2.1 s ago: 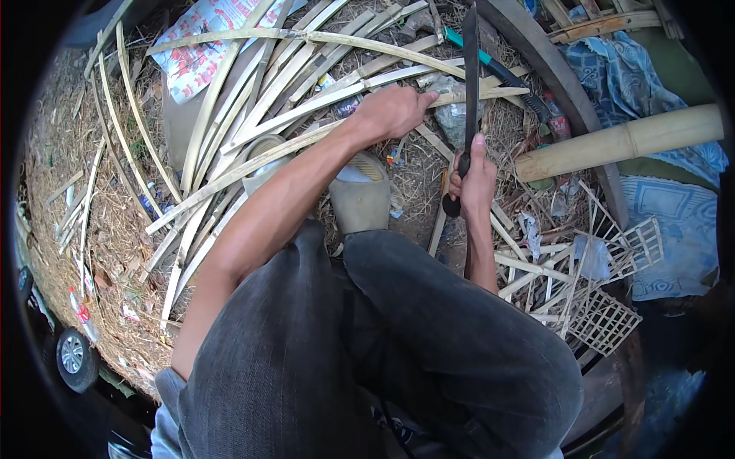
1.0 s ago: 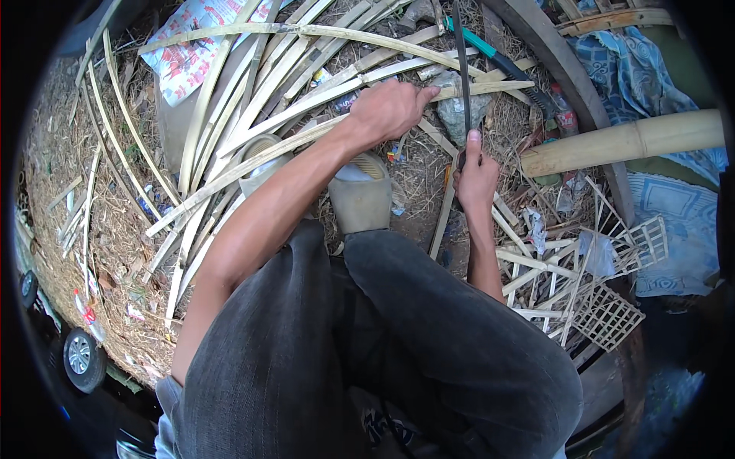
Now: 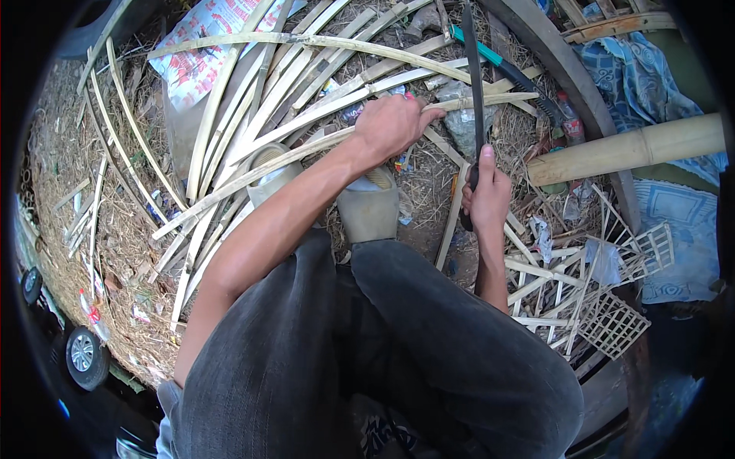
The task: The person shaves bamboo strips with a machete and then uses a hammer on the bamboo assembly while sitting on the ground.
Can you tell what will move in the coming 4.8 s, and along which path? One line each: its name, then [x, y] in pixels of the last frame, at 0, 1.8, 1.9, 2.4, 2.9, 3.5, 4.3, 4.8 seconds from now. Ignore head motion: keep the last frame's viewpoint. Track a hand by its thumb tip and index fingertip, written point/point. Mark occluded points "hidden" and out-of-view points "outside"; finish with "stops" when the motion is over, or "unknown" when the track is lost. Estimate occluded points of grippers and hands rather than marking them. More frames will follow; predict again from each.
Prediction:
black machete: [478, 109] [537, 114] [474, 119] [517, 177] [476, 165] stops
long bamboo strip: [336, 137] [339, 136] [344, 135] [349, 132] [337, 134] [342, 132] [353, 123] [348, 126]
left hand: [445, 111]/[414, 116] [449, 115]/[421, 111] [449, 118]/[421, 114] [451, 109]/[424, 117] [448, 111]/[415, 119] [450, 102]/[407, 111] [457, 81]/[436, 99] [451, 78]/[428, 102]
right hand: [496, 149]/[477, 183] [510, 156]/[482, 186] [489, 156]/[466, 188] [502, 216]/[476, 230] [470, 119]/[498, 110] [454, 71]/[470, 94] [459, 60]/[470, 85] [455, 65]/[465, 88]

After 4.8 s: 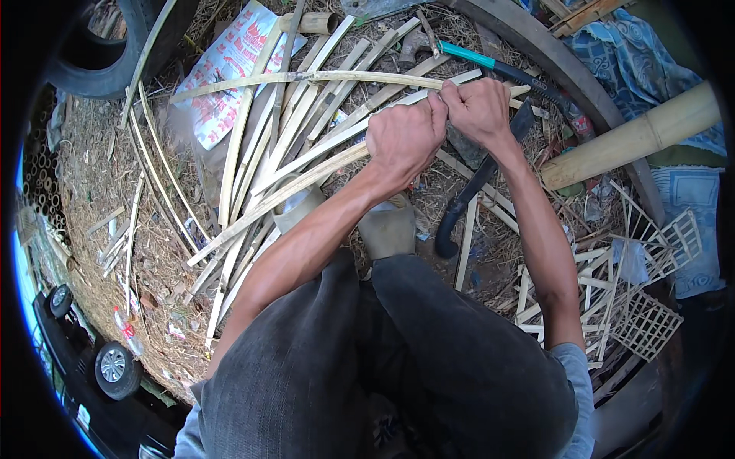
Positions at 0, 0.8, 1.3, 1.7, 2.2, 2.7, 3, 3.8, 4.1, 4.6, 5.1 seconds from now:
long bamboo strip: [354, 154] [350, 159] [357, 171] [350, 175] [315, 188] [311, 196] [314, 194] [302, 259] [294, 243] [321, 240] [324, 259]
bamboo strip frame assembly: [148, 149] [148, 149] [148, 149] [148, 149] [148, 149] [148, 149] [146, 127] [215, 80] [217, 65] [227, 59] [200, 73]
left hand: [440, 96]/[425, 122] [448, 123]/[438, 143] [447, 140]/[442, 150] [454, 147]/[444, 154] [451, 133]/[441, 139] [235, 125]/[190, 130] [181, 151]/[161, 161] [221, 126]/[209, 120] [328, 44]/[303, 12] [341, 2]/[319, 5] [349, 17]/[327, 18]
right hand: [444, 83]/[458, 103] [450, 84]/[464, 115] [467, 133]/[479, 125] [467, 146]/[495, 147] [473, 83]/[499, 58] [438, 139]/[446, 137] [435, 138]/[441, 139] [464, 242]/[466, 244] [434, 241]/[440, 240] [437, 227]/[444, 225] [463, 253]/[468, 252]

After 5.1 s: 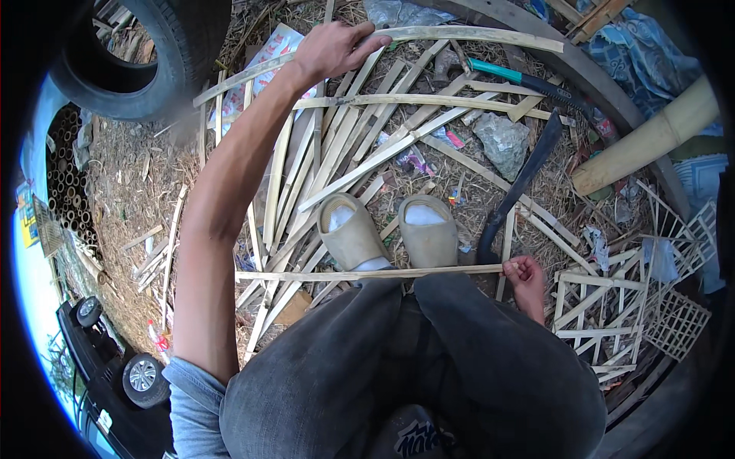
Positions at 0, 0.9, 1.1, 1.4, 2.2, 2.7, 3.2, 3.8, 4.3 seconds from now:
long bamboo strip: [370, 274] [350, 279] [375, 280] [394, 275] [317, 59] [397, 172] [415, 219] [409, 275] [427, 267]
bamboo strip frame assembly: [247, 98] [266, 81] [282, 103] [289, 95] [189, 50] [123, 24] [195, 58] [195, 58] [270, 130]
left hand: [384, 40]/[362, 40] [424, 48]/[394, 42] [409, 58]/[395, 49] [378, 129]/[364, 94] [68, 139]/[102, 189] unknown
right hand: [504, 263]/[508, 261] [463, 277]/[465, 274] [500, 279]/[503, 277] [511, 262]/[520, 266] [402, 30]/[413, 5] [414, 171]/[431, 172] [420, 222]/[446, 226] [433, 269]/[460, 268] [451, 262]/[478, 260]

